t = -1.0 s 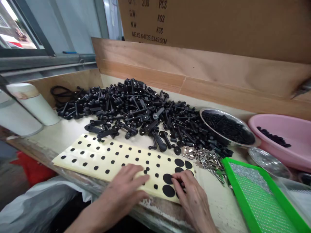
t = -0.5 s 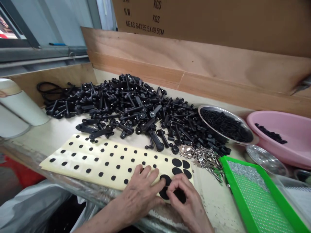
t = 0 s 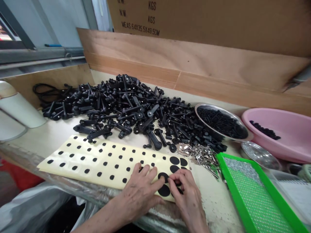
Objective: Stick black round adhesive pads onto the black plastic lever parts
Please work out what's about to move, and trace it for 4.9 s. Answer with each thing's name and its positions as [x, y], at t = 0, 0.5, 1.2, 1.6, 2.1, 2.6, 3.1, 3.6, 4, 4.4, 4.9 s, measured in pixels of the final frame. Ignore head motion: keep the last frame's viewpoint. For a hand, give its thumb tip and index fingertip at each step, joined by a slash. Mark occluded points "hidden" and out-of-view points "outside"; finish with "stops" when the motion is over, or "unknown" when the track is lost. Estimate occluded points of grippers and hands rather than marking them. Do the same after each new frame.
black round adhesive pad: [163, 177] [170, 176] [164, 161] [183, 160] [178, 141] [176, 141] [168, 155] [156, 159] stops
black plastic lever part: [154, 140] [154, 140] [154, 140] [155, 140] [156, 157] [160, 159] [150, 147] stops
left hand: [164, 199]/[165, 180] [163, 204]/[162, 174] [162, 159]/[161, 166] [152, 148]/[153, 144] [151, 148]/[146, 146] [167, 164]/[167, 159] [153, 143]/[156, 148] [154, 145]/[155, 150] stops
right hand: [172, 178]/[170, 183] [174, 183]/[176, 190] [171, 163]/[171, 169] [186, 167]/[185, 171] [159, 168]/[178, 149] [165, 161]/[176, 148] [175, 157]/[174, 167] [163, 159]/[163, 165] stops

